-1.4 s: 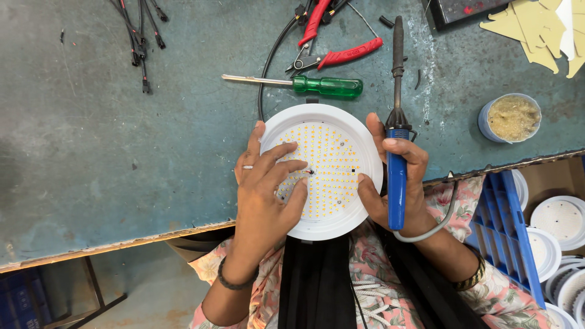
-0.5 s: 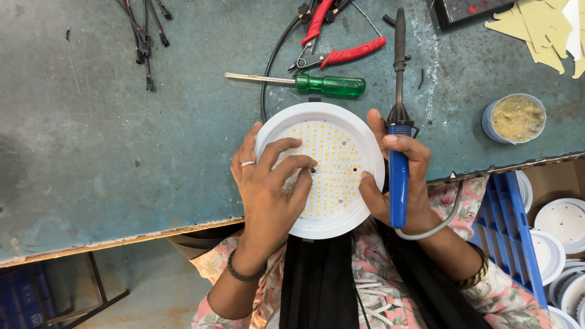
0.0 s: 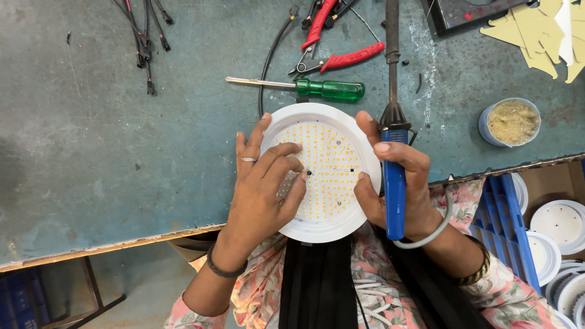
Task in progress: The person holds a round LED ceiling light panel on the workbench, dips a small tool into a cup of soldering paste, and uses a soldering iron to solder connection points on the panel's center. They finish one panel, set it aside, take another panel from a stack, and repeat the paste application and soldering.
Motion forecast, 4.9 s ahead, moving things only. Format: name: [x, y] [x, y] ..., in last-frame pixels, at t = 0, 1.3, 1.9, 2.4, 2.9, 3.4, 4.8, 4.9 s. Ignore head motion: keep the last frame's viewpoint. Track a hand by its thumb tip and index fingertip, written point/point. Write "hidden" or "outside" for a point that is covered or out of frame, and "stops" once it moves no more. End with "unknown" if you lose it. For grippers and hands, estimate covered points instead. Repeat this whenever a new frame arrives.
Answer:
round white LED light panel: [315, 173] [305, 179] [307, 174] [311, 163] stops
blue-handled soldering iron: [394, 126] [379, 151] [378, 149] [393, 109] [394, 105] [392, 104] [412, 108] [409, 122]
left hand: [302, 176]/[299, 168] [293, 187]/[297, 180] [297, 180]/[297, 179] [295, 169]/[293, 165] [296, 167]/[292, 157] [293, 184]/[304, 172] [302, 172]/[304, 164] [302, 172]/[304, 164]
right hand: [359, 175]/[382, 152] [349, 184]/[364, 175] [350, 181]/[368, 170] [356, 159]/[383, 130] [357, 157]/[382, 126] [358, 157]/[382, 127] [360, 160]/[395, 132] [357, 167]/[387, 142]

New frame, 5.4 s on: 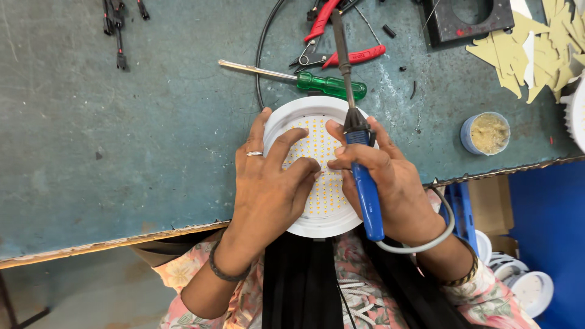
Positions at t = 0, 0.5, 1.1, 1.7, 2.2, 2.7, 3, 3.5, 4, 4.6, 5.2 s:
round white LED light panel: [316, 166] [319, 167] [301, 174] [329, 167] [328, 164] [328, 164] [329, 164] [337, 164] [339, 165] [327, 168] [325, 167]
blue-handled soldering iron: [356, 130] [356, 134] [538, 141] [432, 139] [399, 136] [394, 136] [411, 132] outside [570, 120] [503, 96] [467, 70]
small blue cup of soldering paste: [485, 133] [485, 133] [485, 133] [379, 176] [351, 172] [346, 172] [360, 167] [493, 129] [477, 128] stops
left hand: [312, 176]/[313, 167] [313, 175]/[311, 167] [301, 178]/[299, 172] [325, 178]/[321, 171] [326, 174]/[322, 168] [328, 173]/[322, 167] [328, 172]/[320, 169] [331, 171]/[320, 172] [332, 173]/[321, 175] [324, 176]/[315, 176] [319, 175]/[312, 176]
right hand: [344, 172]/[348, 153] [340, 176]/[347, 154] [436, 163]/[516, 141] [369, 200]/[416, 164] [350, 197]/[379, 164] [346, 195]/[373, 163] [357, 191]/[395, 158] [465, 148]/[555, 141] [487, 143]/[547, 132] [533, 93]/[524, 90] [489, 58]/[484, 61]

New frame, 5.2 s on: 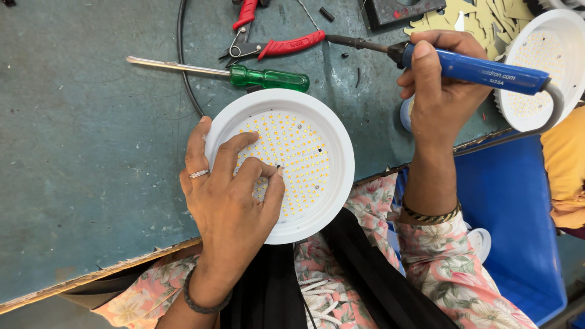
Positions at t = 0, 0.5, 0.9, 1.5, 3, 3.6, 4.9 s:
blue-handled soldering iron: [407, 55] [440, 50] [474, 110] [455, 104] outside [463, 147] [383, 177]
right hand: [425, 42]/[421, 45] [471, 43]/[473, 41] [502, 96]/[479, 99] [481, 93]/[462, 92] outside [510, 141]/[506, 139] [395, 177]/[410, 162]

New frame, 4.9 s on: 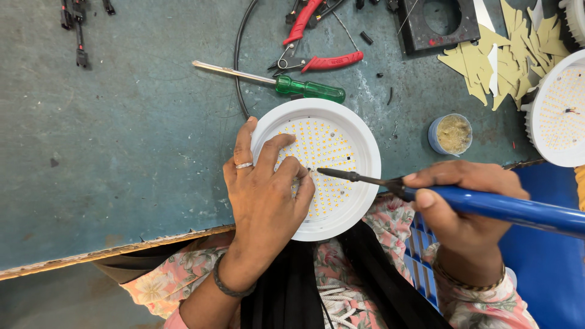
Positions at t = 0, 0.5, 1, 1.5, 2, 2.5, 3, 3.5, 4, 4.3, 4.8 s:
round white LED light panel: [314, 169] [314, 169] [315, 169] [314, 168] [313, 171] [308, 174] [298, 176] [299, 182] [295, 184] stops
blue-handled soldering iron: [405, 189] [399, 188] [391, 183] [421, 177] [385, 143] [392, 149] [423, 168] [377, 144] stops
left hand: [304, 176]/[296, 176] [305, 175]/[296, 177] [305, 174]/[296, 176] [304, 174]/[296, 174] [299, 184]/[296, 161] [278, 220]/[241, 193] [272, 133]/[294, 111] [282, 188]/[281, 169] [284, 188]/[282, 181] [282, 191]/[281, 185] [275, 190]/[272, 177]
right hand: [418, 189]/[432, 177] [409, 185]/[414, 174] [403, 182]/[404, 171] [441, 171]/[464, 159] [386, 185]/[393, 153] [373, 184]/[388, 162] [404, 203]/[416, 182] [343, 181]/[373, 167] [338, 186]/[371, 171] stops

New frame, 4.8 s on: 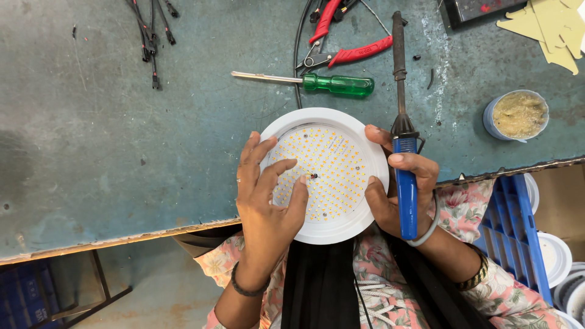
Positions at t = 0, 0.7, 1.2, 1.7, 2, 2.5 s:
blue-handled soldering iron: [404, 135] [401, 141] [433, 127] [473, 131] [467, 128] [447, 137]
bundle of black cables: [336, 7] [336, 7] [336, 7] [336, 7] outside outside
left hand: [299, 182]/[295, 169] [308, 179]/[308, 174] [213, 104]/[193, 92] outside outside outside
right hand: [369, 178]/[396, 161] [369, 174]/[388, 166] [375, 172]/[422, 152] [400, 164]/[461, 150] [399, 164]/[460, 146] [390, 169]/[443, 154]

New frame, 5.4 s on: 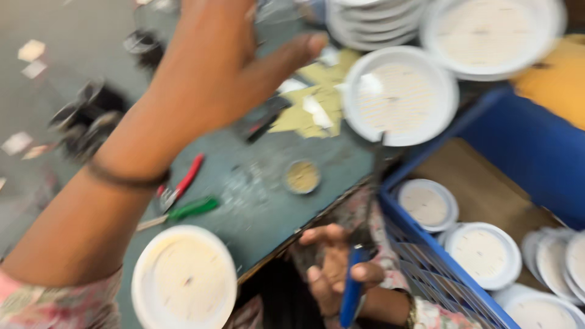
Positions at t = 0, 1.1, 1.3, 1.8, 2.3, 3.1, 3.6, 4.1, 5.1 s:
round white LED light panel: [185, 280] [200, 262] [200, 263] [201, 267] [193, 263] [193, 266] [191, 266] [195, 265] [200, 264]
blue-handled soldering iron: [358, 245] [232, 215] [233, 218] [244, 237] [232, 233] [227, 223] [226, 223] [228, 222] [282, 202]
right hand: [311, 268]/[351, 275] [230, 260]/[222, 239] [231, 262]/[223, 243] [230, 268]/[228, 262] [227, 259]/[212, 260] [222, 261]/[215, 251] [224, 257]/[212, 250] [226, 258]/[215, 248] [264, 227]/[263, 224]

